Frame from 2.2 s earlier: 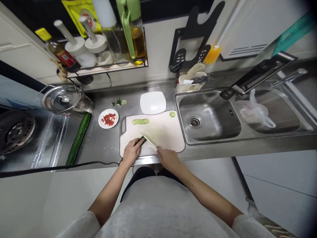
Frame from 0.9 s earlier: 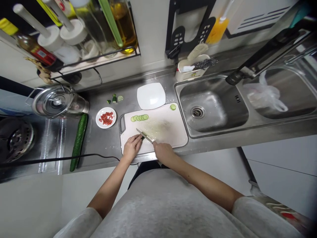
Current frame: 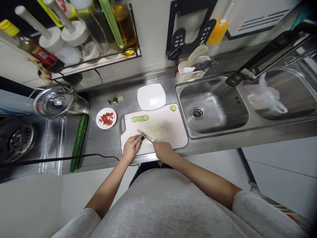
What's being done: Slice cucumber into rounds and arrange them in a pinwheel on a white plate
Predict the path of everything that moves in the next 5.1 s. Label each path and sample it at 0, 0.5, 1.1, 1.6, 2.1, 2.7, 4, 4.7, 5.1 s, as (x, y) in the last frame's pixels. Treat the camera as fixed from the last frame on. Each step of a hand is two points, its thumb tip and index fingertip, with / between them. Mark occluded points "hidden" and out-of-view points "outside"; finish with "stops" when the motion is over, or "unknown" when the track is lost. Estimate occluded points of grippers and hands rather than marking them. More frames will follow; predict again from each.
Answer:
kitchen knife: (148, 138) (149, 138) (149, 137) (149, 137) (157, 135) (165, 136) (171, 136) (172, 128) (159, 133)
partly cut cucumber: (134, 145) (134, 145) (134, 145) (135, 145) (133, 150) (128, 155) (128, 155) (131, 152) (131, 151)
cucumber slice: hidden hidden hidden hidden hidden (151, 132) (149, 117) stops
left hand: (141, 141)/(143, 135) (140, 141)/(143, 135) (140, 141)/(143, 134) (141, 141)/(143, 134) (140, 140)/(141, 134) (153, 134)/(152, 130) (147, 116)/(148, 117) (138, 134)/(138, 130) (140, 139)/(143, 135)
right hand: (159, 148)/(156, 147) (160, 148)/(157, 146) (160, 147)/(156, 146) (158, 146)/(157, 145) (168, 142)/(165, 137) (173, 143)/(171, 133) (184, 145)/(182, 136) (178, 137)/(177, 132) (165, 141)/(166, 141)

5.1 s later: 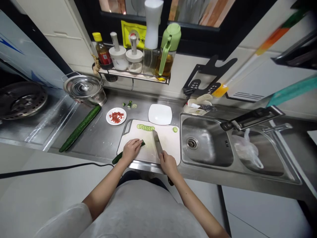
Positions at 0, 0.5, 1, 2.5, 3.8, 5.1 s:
kitchen knife: (158, 145) (149, 147) (149, 147) (147, 145) (148, 145) (157, 149)
left hand: (140, 144)/(143, 142) (140, 146)/(143, 142) (139, 146)/(143, 142) (139, 145)/(143, 143) (139, 145)/(144, 142) (152, 141)/(151, 138)
right hand: (161, 154)/(161, 155) (155, 156)/(155, 156) (156, 160)/(154, 159) (154, 158)/(151, 157) (156, 157)/(153, 156) (161, 158)/(162, 151)

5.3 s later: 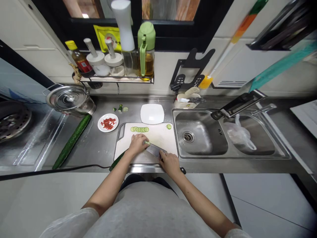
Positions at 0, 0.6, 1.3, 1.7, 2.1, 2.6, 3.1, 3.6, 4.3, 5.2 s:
kitchen knife: (155, 150) (161, 151) (160, 148) (161, 145) (162, 145) (163, 145) (163, 145) (166, 142) (157, 151) (153, 153)
partly cut cucumber: (122, 157) (122, 157) (122, 157) (126, 154) (121, 146) (118, 134) stops
left hand: (149, 144)/(148, 142) (144, 142)/(146, 142) (143, 143)/(144, 142) (131, 155)/(130, 146) (125, 147)/(123, 140) (123, 133)/(119, 128) (125, 133)/(120, 127) (139, 142)/(139, 139) (144, 145)/(143, 144) (142, 144)/(142, 143)
right hand: (160, 159)/(161, 151) (169, 162)/(169, 157) (167, 158)/(168, 156) (166, 153)/(168, 150) (165, 153)/(168, 150) (166, 154)/(169, 151) (166, 154)/(169, 151) (170, 153)/(169, 153) (164, 157)/(165, 158) (160, 160)/(161, 160)

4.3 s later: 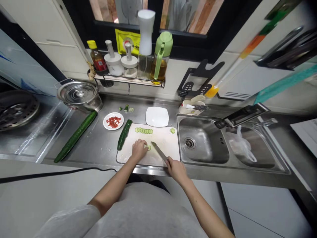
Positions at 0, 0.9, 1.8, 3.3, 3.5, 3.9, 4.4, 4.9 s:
kitchen knife: (160, 153) (156, 155) (156, 155) (164, 154) (165, 151) (164, 150) (167, 148) (168, 148)
cucumber slice: (149, 147) (148, 148) (148, 148) (140, 147) (137, 148) hidden hidden hidden
left hand: (147, 147)/(146, 145) (145, 146)/(145, 145) (145, 146)/(146, 145) (137, 147)/(139, 146) (133, 147)/(135, 146) (134, 145)/(135, 145) (151, 131)/(151, 129) (150, 132)/(151, 132)
right hand: (167, 160)/(168, 162) (163, 163)/(164, 163) (165, 163)/(164, 162) (170, 162)/(170, 163) (169, 160)/(170, 161) (169, 158)/(170, 160) (172, 157)/(171, 154) (173, 158)/(173, 155)

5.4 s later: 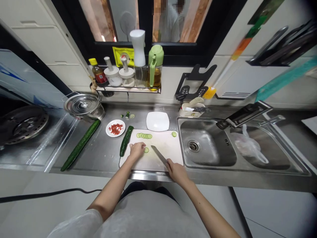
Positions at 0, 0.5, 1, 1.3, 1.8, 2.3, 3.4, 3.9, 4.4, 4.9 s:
kitchen knife: (160, 157) (153, 156) (153, 156) (152, 156) (153, 156) (153, 156) (163, 156) (164, 155) stops
cucumber slice: (146, 150) (146, 150) (146, 150) (146, 150) (146, 150) (146, 150) (147, 150) (141, 153) (137, 153) (137, 153)
left hand: (143, 147)/(145, 147) (141, 148)/(144, 146) (142, 148)/(144, 146) (142, 148)/(145, 147) (142, 148)/(145, 147) (142, 148)/(145, 147) (145, 149)/(145, 147) (140, 151)/(139, 151) (132, 152)/(133, 151) (135, 150)/(136, 148)
right hand: (167, 164)/(168, 163) (161, 164)/(161, 164) (161, 164)/(160, 164) (161, 164)/(160, 163) (162, 163)/(161, 163) (163, 163)/(160, 162) (169, 165)/(170, 166) (169, 164)/(171, 165) (168, 163)/(169, 164) (169, 161)/(170, 163)

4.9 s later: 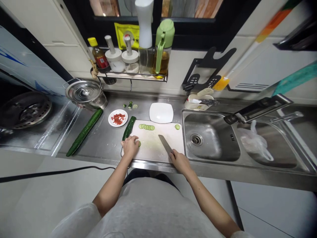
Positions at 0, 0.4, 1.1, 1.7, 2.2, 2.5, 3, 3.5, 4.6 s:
kitchen knife: (166, 145) (168, 144) (166, 144) (157, 149) (156, 149) (155, 149) (155, 149) (156, 150) (168, 146)
cucumber slice: (152, 128) (153, 128) (151, 137) (149, 142) stops
left hand: (138, 141)/(138, 139) (152, 128)/(152, 124) (148, 135)/(149, 134) (144, 140)/(147, 138) (145, 140)/(147, 138) (145, 139)/(147, 138) (145, 140)/(146, 138) (145, 140)/(146, 138) (146, 142)/(149, 141)
right hand: (171, 153)/(172, 155) (173, 152)/(174, 151) (171, 152)/(171, 153) (165, 157)/(166, 158) (163, 156)/(163, 157) (164, 158)/(162, 157) (164, 159)/(161, 157) (166, 161)/(163, 158) (173, 156)/(174, 156)

